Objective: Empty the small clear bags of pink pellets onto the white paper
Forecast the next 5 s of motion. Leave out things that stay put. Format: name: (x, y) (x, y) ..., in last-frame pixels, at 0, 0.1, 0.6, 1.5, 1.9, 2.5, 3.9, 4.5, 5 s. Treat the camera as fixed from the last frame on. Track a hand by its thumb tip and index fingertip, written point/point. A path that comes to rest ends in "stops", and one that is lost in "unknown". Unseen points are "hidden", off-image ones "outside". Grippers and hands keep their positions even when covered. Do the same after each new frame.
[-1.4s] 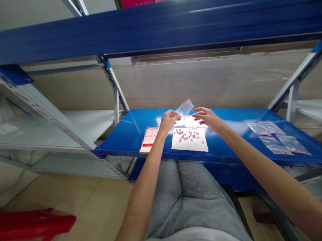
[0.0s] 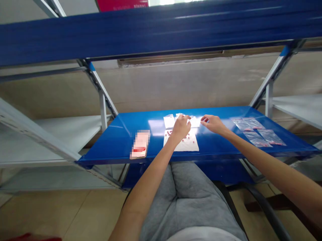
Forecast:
small clear zip bag: (257, 139) (257, 139) (255, 140) (200, 128) (181, 144) (172, 151) (169, 146) (171, 152) (165, 140)
left hand: (188, 122)/(192, 119) (201, 124)/(203, 122) (248, 142)/(245, 133) (200, 129)/(202, 127) (182, 145)/(183, 145) (174, 150)/(175, 144) (163, 140)/(165, 142) (169, 147)/(172, 146) (160, 137)/(157, 137)
right hand: (203, 122)/(202, 122) (230, 128)/(229, 126) (251, 152)/(247, 148) (200, 118)/(202, 128) (183, 138)/(183, 143) (169, 145)/(171, 154) (174, 152)/(175, 156) (173, 152)/(177, 160) (173, 140)/(173, 136)

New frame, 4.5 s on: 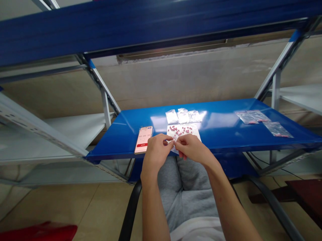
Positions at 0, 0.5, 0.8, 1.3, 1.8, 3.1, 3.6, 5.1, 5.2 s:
small clear zip bag: (174, 145) (168, 134) (167, 135) (167, 137) (167, 137) (194, 121) stops
left hand: (172, 142)/(175, 140) (162, 132)/(159, 132) (164, 132)/(161, 133) (163, 135)/(160, 134) (164, 135)/(160, 134) (201, 130)/(191, 116) (200, 129)/(191, 116) stops
right hand: (176, 146)/(180, 154) (175, 134)/(175, 131) (173, 136)/(175, 136) (169, 138)/(172, 138) (170, 139)/(172, 141) (192, 120)/(195, 117) (199, 122)/(199, 122) (200, 120)/(200, 125) (198, 124)/(199, 126)

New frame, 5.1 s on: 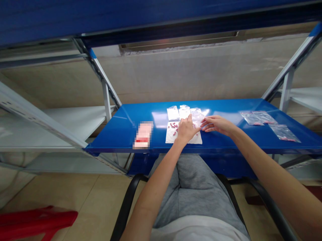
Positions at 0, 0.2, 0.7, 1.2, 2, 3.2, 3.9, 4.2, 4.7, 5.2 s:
small clear zip bag: (197, 121) (197, 121) (200, 115) (199, 108) (196, 112) stops
small clear zip bag: (251, 118) (251, 118) (251, 118) (251, 118) (251, 118) (246, 120) (239, 131) (234, 137) (205, 132) (182, 134)
left hand: (200, 127)/(192, 115) (200, 127)/(192, 115) (197, 125)/(201, 113) (189, 109)/(194, 100) (187, 116)/(189, 112) (239, 128)/(242, 121) (232, 130)/(233, 128) (227, 131)/(228, 132) (196, 134)/(194, 130) (182, 133)/(181, 131)
right hand: (203, 118)/(202, 123) (200, 122)/(200, 125) (205, 107)/(204, 109) (204, 112)/(204, 109) (203, 116)/(201, 116) (244, 125)/(243, 124) (235, 133)/(237, 125) (230, 134)/(228, 125) (197, 131)/(191, 125) (186, 127)/(189, 134)

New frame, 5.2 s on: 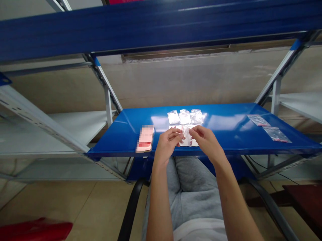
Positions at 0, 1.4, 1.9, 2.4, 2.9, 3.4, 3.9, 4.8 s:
small clear zip bag: (187, 135) (193, 134) (191, 139) (192, 139) (191, 141) (189, 141) (186, 145) (187, 138)
left hand: (185, 135)/(183, 134) (190, 138)/(192, 138) (191, 139)/(191, 141) (192, 139)/(192, 142) (189, 139)/(189, 142) (186, 138)/(187, 140) (178, 139)/(180, 141) (182, 136)/(184, 134)
right hand: (189, 130)/(191, 136) (189, 132)/(191, 134) (188, 136)/(187, 142) (190, 136)/(190, 143) (191, 138)/(192, 146) (191, 139)/(194, 146) (190, 141)/(194, 149) (189, 133)/(186, 135)

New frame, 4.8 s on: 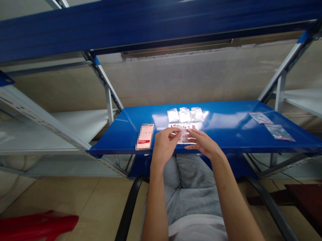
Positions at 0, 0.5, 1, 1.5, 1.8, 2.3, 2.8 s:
right hand: (187, 131)/(184, 133) (188, 130)/(188, 131) (190, 130)/(190, 131) (190, 132)/(192, 131) (192, 131)/(196, 133) (191, 134)/(193, 133) (191, 130)/(191, 129)

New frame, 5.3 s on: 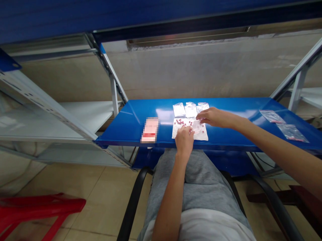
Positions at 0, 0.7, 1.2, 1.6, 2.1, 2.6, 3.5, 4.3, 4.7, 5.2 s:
small clear zip bag: (198, 127) (199, 126) (198, 126) (198, 127) (198, 127) (198, 126) (188, 116) (178, 109) stops
left hand: (193, 132)/(193, 131) (192, 131)/(193, 132) (192, 131)/(193, 132) (193, 133)/(193, 131) (193, 132)/(193, 131) (192, 131)/(193, 130) (187, 122)/(180, 119) (174, 112)/(174, 108) (174, 109)/(174, 106) (276, 133)/(276, 128)
right hand: (200, 121)/(198, 123) (202, 130)/(205, 127) (202, 129)/(204, 129) (202, 129)/(204, 129) (201, 128)/(204, 129) (202, 129)/(204, 125) (198, 117)/(198, 115) (183, 107)/(183, 105) (190, 111)/(188, 110) (303, 127)/(297, 124)

